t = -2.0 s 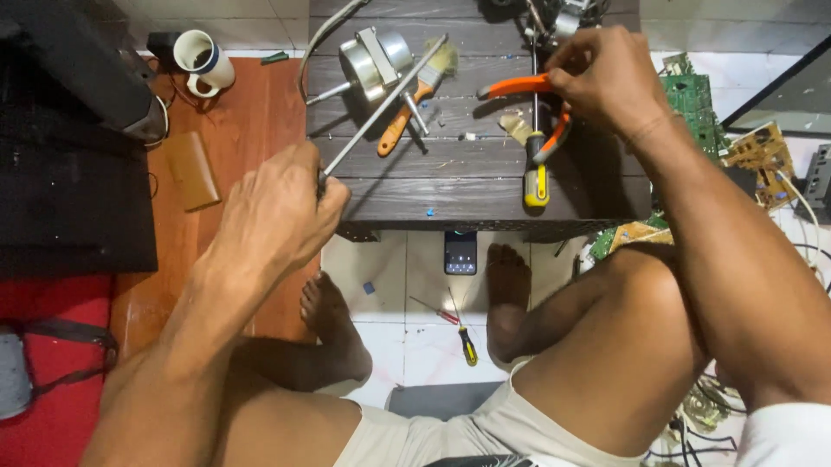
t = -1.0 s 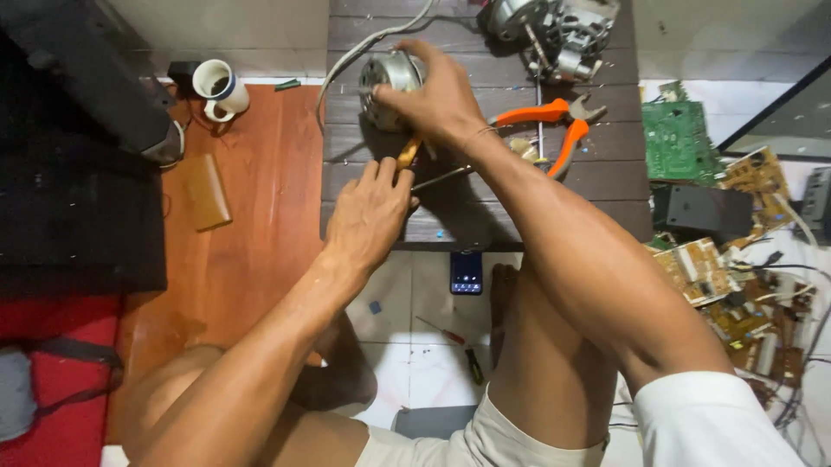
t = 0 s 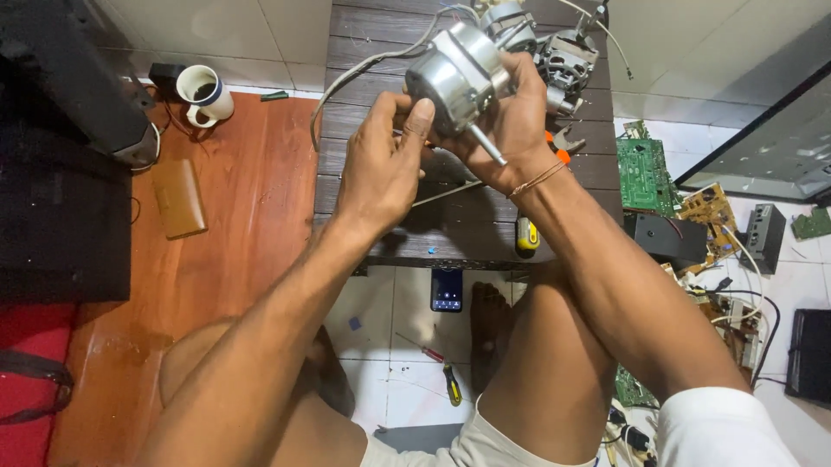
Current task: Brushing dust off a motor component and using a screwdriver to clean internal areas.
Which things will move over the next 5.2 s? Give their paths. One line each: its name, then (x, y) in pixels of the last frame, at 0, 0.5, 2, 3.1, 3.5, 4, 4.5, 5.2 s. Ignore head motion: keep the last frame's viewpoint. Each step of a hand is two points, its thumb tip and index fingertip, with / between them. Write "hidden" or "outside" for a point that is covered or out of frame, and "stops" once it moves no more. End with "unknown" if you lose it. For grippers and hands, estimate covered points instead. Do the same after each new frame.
silver cylindrical motor with shaft: (457, 75) (524, 63) (485, 80) (499, 90) (500, 96) (513, 103) (522, 99) (532, 102)
orange-handled paintbrush: (423, 146) (427, 140) (502, 69) hidden hidden (492, 47) outside (440, 56)
left hand: (426, 111)/(422, 114) (421, 181)/(393, 154) outside/(381, 52) (369, 0)/(367, 28) outside/(357, 13) outside/(384, 7) outside (423, 37)/(417, 80)
right hand: (503, 54)/(444, 63) (576, 29)/(512, 25) (512, 57)/(458, 50) (553, 48)/(493, 42) (536, 54)/(495, 50) (546, 46)/(493, 40) (551, 43)/(504, 45) (561, 37)/(509, 44)

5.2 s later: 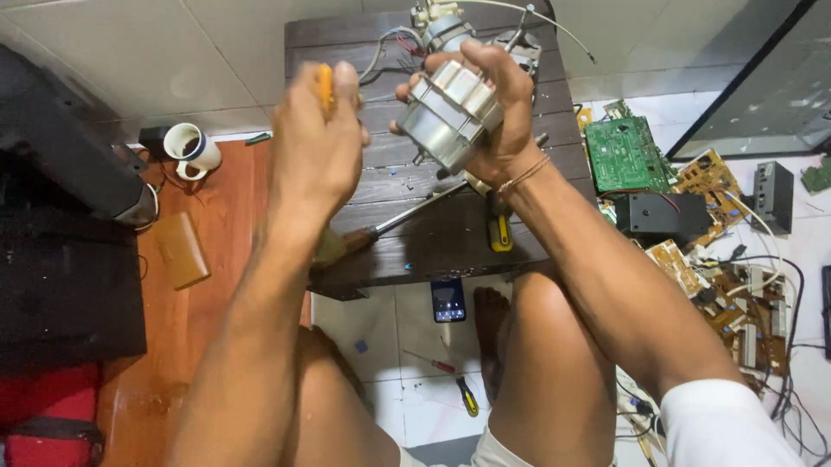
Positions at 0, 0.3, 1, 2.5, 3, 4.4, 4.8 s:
silver cylindrical motor with shaft: (451, 114) (463, 125) (455, 109) (450, 89) (472, 82) (463, 108) (460, 104)
orange-handled paintbrush: (325, 93) (390, 234) (391, 124) (347, 90) (370, 91) (375, 123) (377, 102)
left hand: (344, 68)/(351, 107) (403, 87)/(445, 138) (410, 111)/(402, 125) (382, 50)/(363, 82) (371, 45)/(359, 81) (387, 76)/(371, 138) (408, 57)/(379, 106)
right hand: (476, 46)/(431, 60) (483, 52)/(441, 67) (477, 58)/(447, 63) (478, 45)/(432, 49) (494, 42)/(442, 43) (488, 47)/(435, 56) (487, 41)/(451, 50)

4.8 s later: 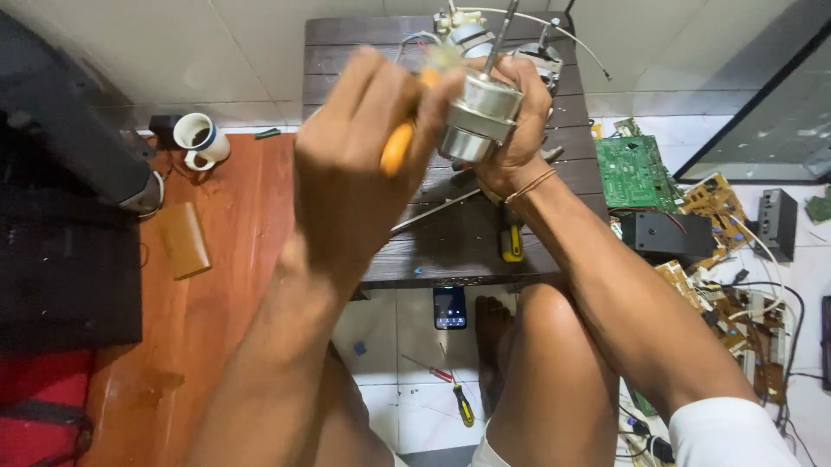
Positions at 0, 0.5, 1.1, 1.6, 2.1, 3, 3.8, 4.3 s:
silver cylindrical motor with shaft: (480, 117) (477, 107) (466, 112) (455, 119) (468, 112) (480, 118) (451, 95) (475, 86)
orange-handled paintbrush: (413, 110) (439, 121) (393, 109) (385, 120) (423, 139) (380, 135) (421, 210) (449, 175)
left hand: (445, 70)/(415, 114) (479, 102)/(447, 124) (428, 58)/(405, 104) (423, 67)/(396, 123) (413, 72)/(427, 131) (414, 105)/(400, 169) (423, 112)/(441, 117) (472, 178)/(441, 140)
right hand: (510, 60)/(475, 66) (505, 63)/(463, 53) (510, 56)/(458, 72) (486, 68)/(441, 80) (512, 61)/(454, 73) (539, 57)/(477, 62) (540, 42)/(446, 42) (536, 51)/(475, 60)

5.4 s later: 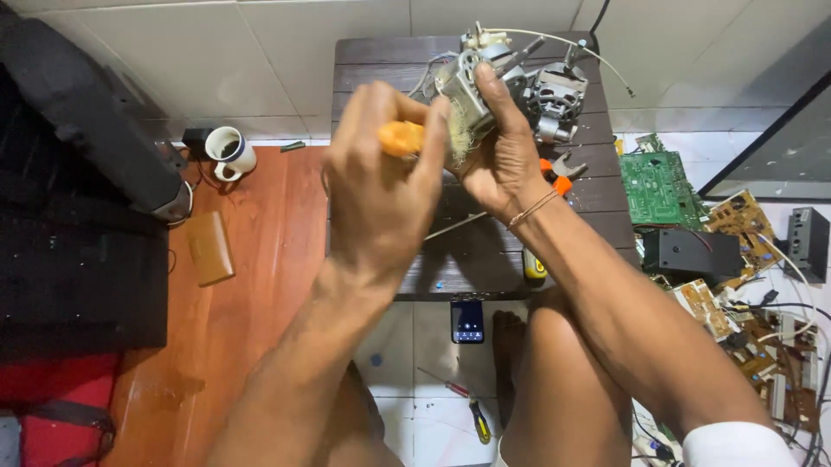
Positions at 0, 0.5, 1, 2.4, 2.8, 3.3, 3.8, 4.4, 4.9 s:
silver cylindrical motor with shaft: (467, 104) (487, 94) (483, 87) (477, 96) (472, 101) (460, 116) (460, 118) (466, 119) (479, 118)
orange-handled paintbrush: (415, 136) (449, 150) (394, 128) (395, 109) (383, 109) (386, 117) (399, 116) (417, 118) (349, 103)
left hand: (442, 109)/(419, 132) (474, 141)/(460, 142) (425, 89)/(408, 122) (421, 85)/(411, 99) (408, 71)/(394, 108) (414, 86)/(400, 115) (422, 80)/(408, 116) (440, 93)/(424, 107) (368, 69)/(353, 97)
right hand: (485, 75)/(465, 76) (502, 77)/(480, 72) (508, 73)/(470, 67) (520, 78)/(463, 64) (508, 91)/(476, 82) (493, 82)/(456, 75) (503, 79)/(442, 83) (448, 147)/(443, 71) (518, 95)/(463, 66)

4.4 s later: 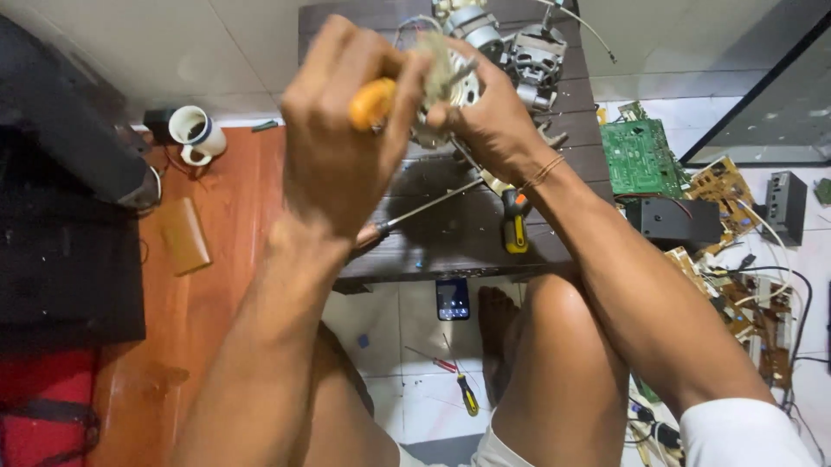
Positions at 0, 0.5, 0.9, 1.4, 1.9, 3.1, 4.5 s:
silver cylindrical motor with shaft: (449, 91) (462, 90) (467, 100) (460, 87) (488, 52) (491, 57) (453, 72)
orange-handled paintbrush: (393, 88) (317, 73) (329, 77) (345, 78) (364, 87) (390, 106) (368, 77)
left hand: (417, 59)/(400, 75) (337, 33)/(321, 66) (348, 34)/(333, 79) (372, 49)/(356, 82) (396, 49)/(375, 82) (407, 85)/(394, 111) (392, 51)/(382, 72)
right hand: (430, 121)/(424, 39) (503, 61)/(444, 33) (499, 71)/(435, 59) (493, 51)/(424, 45) (536, 41)/(465, 32) (534, 50)/(463, 34) (461, 65)/(467, 39)

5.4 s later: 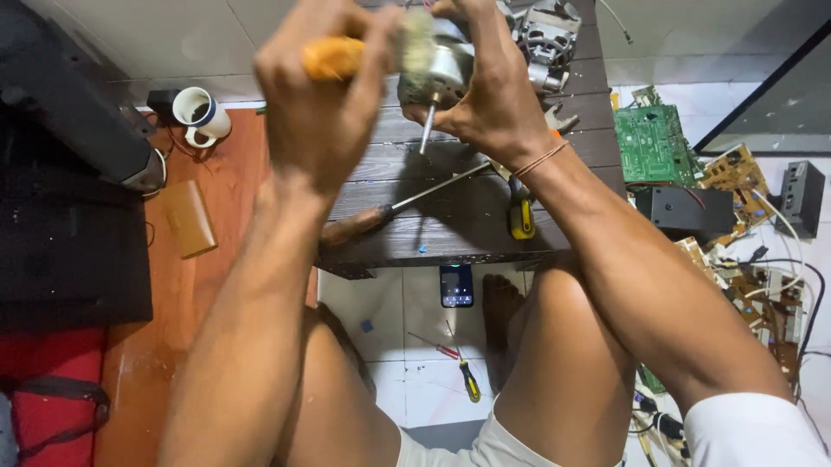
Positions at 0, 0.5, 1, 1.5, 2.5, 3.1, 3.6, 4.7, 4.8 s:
silver cylindrical motor with shaft: (436, 70) (431, 82) (456, 72) (417, 98) (471, 78) (492, 83) (496, 68) (463, 78) (460, 79)
orange-handled paintbrush: (366, 52) (288, 38) (380, 133) (391, 130) stops
long brown-handled screwdriver: (404, 204) (404, 204) (404, 204) (404, 204) (404, 204) (405, 207) (372, 229) (414, 254) (415, 250)
left hand: (396, 18)/(380, 46) (287, 6)/(297, 23) (351, 123)/(338, 141) (432, 96)/(436, 96) (428, 38)/(467, 131) (387, 212)/(356, 187) (343, 260)/(325, 264) (400, 314)/(383, 276) (402, 313)/(384, 274)
right hand: (406, 113)/(435, 1) (425, 122)/outside (438, 116)/outside (430, 123)/(397, 30) (515, 24)/(466, 33) (536, 34)/(493, 34) (537, 17)/(481, 27) (489, 27)/(461, 34) (485, 33)/(457, 33)

